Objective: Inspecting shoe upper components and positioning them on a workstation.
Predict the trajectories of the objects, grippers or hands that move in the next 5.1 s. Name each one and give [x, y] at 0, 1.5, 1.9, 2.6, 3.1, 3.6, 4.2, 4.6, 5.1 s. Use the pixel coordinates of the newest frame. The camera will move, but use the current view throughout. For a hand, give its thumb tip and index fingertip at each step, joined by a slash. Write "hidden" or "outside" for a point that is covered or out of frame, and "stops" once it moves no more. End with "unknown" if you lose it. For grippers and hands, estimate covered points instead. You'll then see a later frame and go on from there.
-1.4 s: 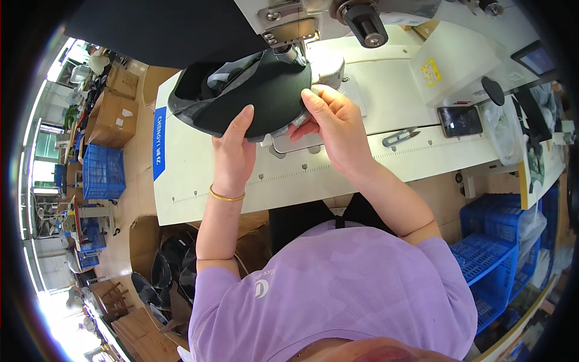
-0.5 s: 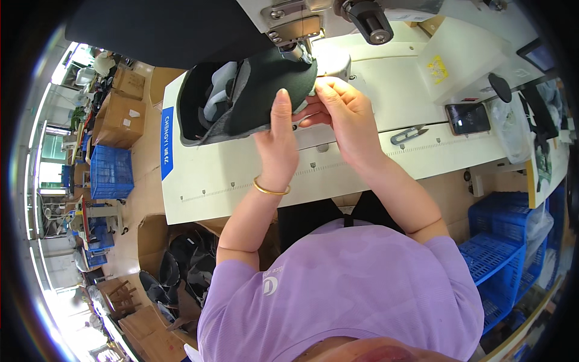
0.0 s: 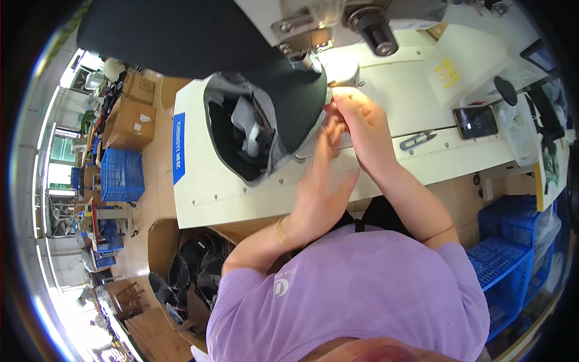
brown boot upper with black lining: [264, 116] [259, 130] [257, 118] [257, 115] [216, 75] hidden hidden hidden hidden
brown boot upper with black lining: hidden hidden hidden hidden hidden [231, 261] [153, 269] [228, 163] [269, 135]
left hand: [338, 159]/[334, 143] [182, 124]/[193, 113] [184, 108]/[194, 99] [189, 104]/[196, 94] [149, 80]/[154, 81] [218, 244]/[222, 250] [156, 272]/[150, 270] [237, 175]/[243, 161] [267, 170]/[270, 153]
right hand: [343, 94]/[327, 101] [343, 94]/[322, 96] [337, 94]/[321, 103] [347, 105]/[327, 104] [352, 144]/[340, 146] [338, 155]/[328, 159] [269, 206]/[257, 193] [269, 158]/[261, 142] [326, 134]/[318, 135]

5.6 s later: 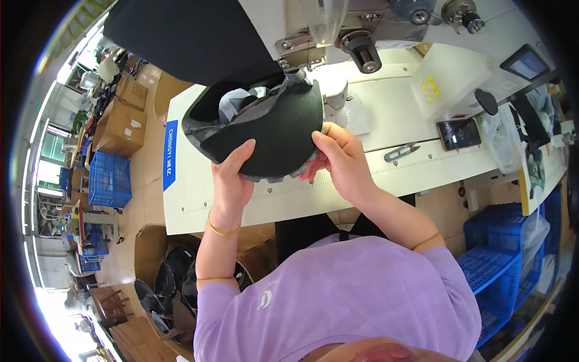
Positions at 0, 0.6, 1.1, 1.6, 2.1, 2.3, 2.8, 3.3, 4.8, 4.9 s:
brown boot upper with black lining: [257, 125] [262, 127] [263, 117] [260, 111] [255, 110] [257, 114] [258, 124] [259, 119] [254, 127] [253, 126]
left hand: [248, 144]/[251, 127] [254, 152]/[260, 131] [253, 140]/[261, 121] [260, 127]/[264, 107] [273, 114]/[272, 95] [280, 115]/[279, 99] [302, 111]/[304, 100] [178, 89]/[190, 82] [180, 115]/[190, 109] [179, 115]/[189, 108]
right hand: [317, 133]/[308, 143] [323, 133]/[311, 145] [321, 114]/[306, 126] [319, 107]/[304, 120] [323, 101]/[304, 111] [320, 103]/[304, 113] [321, 103]/[310, 114] [300, 126]/[287, 135] [324, 112]/[313, 121] [324, 110]/[314, 125]

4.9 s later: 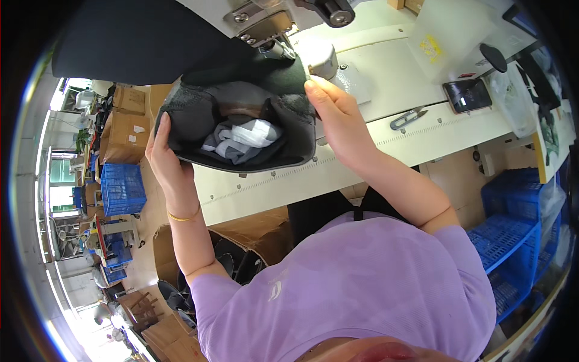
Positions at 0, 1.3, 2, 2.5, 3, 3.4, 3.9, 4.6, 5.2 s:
brown boot upper with black lining: [240, 113] [247, 112] [185, 179] hidden hidden hidden hidden hidden hidden
brown boot upper with black lining: hidden hidden hidden hidden [181, 271] [181, 271] [173, 283] [258, 133] [253, 151]
left hand: [163, 116]/[173, 107] [179, 130]/[162, 120] [195, 178]/[179, 164] [134, 80]/[134, 79] [211, 274]/[205, 282] [193, 251]/[184, 253] [174, 273]/[172, 274] [179, 182]/[217, 169] [259, 201]/[261, 192]
right hand: [312, 83]/[305, 101] [314, 96]/[314, 96] [288, 141]/[277, 139] [301, 176]/[292, 171] [299, 184]/[294, 185] [301, 186]/[296, 188] [278, 192]/[277, 194] [283, 110]/[278, 98] [295, 106]/[292, 96]

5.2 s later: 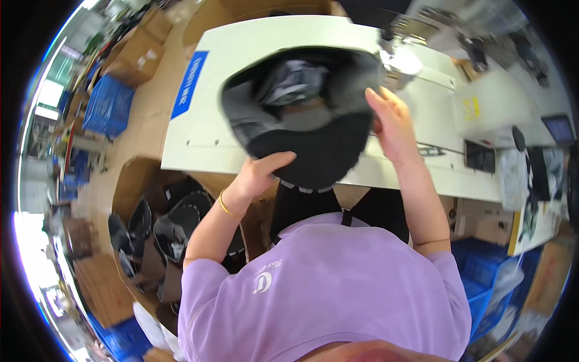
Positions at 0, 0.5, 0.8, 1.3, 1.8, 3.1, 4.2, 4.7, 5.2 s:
brown boot upper with black lining: [300, 113] [319, 80] [331, 73] [332, 68] [339, 68] [328, 54] [310, 75] [322, 78] [318, 81]
left hand: [281, 163]/[293, 154] [295, 125]/[309, 115] [302, 94]/[320, 84] [299, 85]/[316, 75] [314, 98]/[329, 78] [341, 79]/[343, 64] [391, 112]/[385, 103] [262, 30]/[281, 34] [250, 28]/[266, 26]
right hand: [367, 96]/[361, 86] [388, 121]/[373, 117] [395, 111]/[379, 109] [391, 105]/[374, 106] [385, 111]/[370, 119] [396, 82]/[379, 88] [399, 84]/[386, 81] [373, 100]/[362, 97] [391, 92]/[376, 91]

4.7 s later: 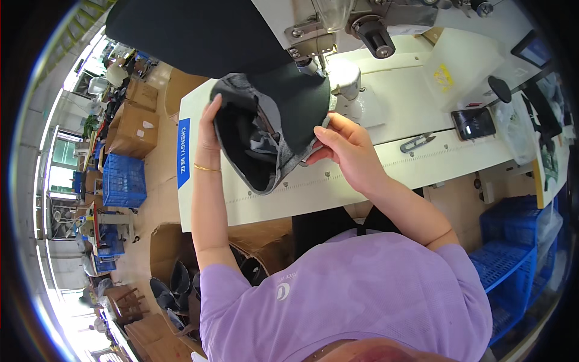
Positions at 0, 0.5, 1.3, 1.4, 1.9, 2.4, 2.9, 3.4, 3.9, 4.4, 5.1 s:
brown boot upper with black lining: [211, 280] [211, 280] [211, 280] [211, 280] [211, 280] [211, 280] [211, 280] [211, 280] [211, 280] [176, 305] [271, 151]
left hand: [211, 96]/[230, 92] [197, 105]/[210, 94] [174, 127]/[196, 108] [172, 125]/[194, 107] [171, 134]/[191, 111] [175, 140]/[196, 113] [213, 120]/[213, 109] [139, 54]/[153, 45] [256, 271]/[243, 259] [171, 288]/[170, 290] [260, 193]/[270, 184]
right hand: [319, 127]/[310, 128] [332, 111]/[318, 118] [338, 121]/[319, 109] [332, 131]/[314, 122] [345, 100]/[338, 120] [344, 102]/[337, 117] [350, 106]/[336, 104] [335, 160]/[321, 162] [321, 180]/[314, 188] [298, 209]/[292, 213] [302, 141]/[301, 137]

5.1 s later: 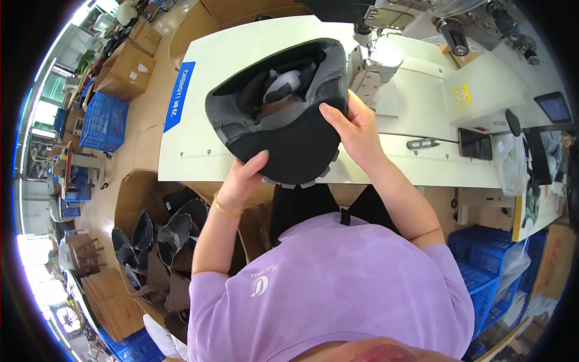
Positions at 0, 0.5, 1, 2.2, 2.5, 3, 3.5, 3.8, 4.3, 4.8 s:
brown boot upper with black lining: [280, 110] [294, 77] [297, 73] [300, 62] [301, 58] [295, 58] [290, 70] [291, 78] [291, 83] [287, 81]
left hand: [263, 149]/[275, 141] [291, 96]/[297, 81] [293, 87]/[297, 67] [306, 78]/[310, 58] [310, 72]/[310, 50] [325, 68]/[321, 51] [346, 69]/[345, 64] [380, 105]/[368, 81] [239, 37]/[254, 33] [227, 39]/[238, 33]
right hand: [326, 105]/[324, 101] [359, 91]/[345, 84] [360, 87]/[347, 87] [369, 76]/[348, 79] [370, 73]/[349, 75] [368, 72]/[350, 74] [368, 74]/[355, 71] [380, 74]/[363, 72] [347, 90]/[333, 88] [356, 81]/[341, 81]

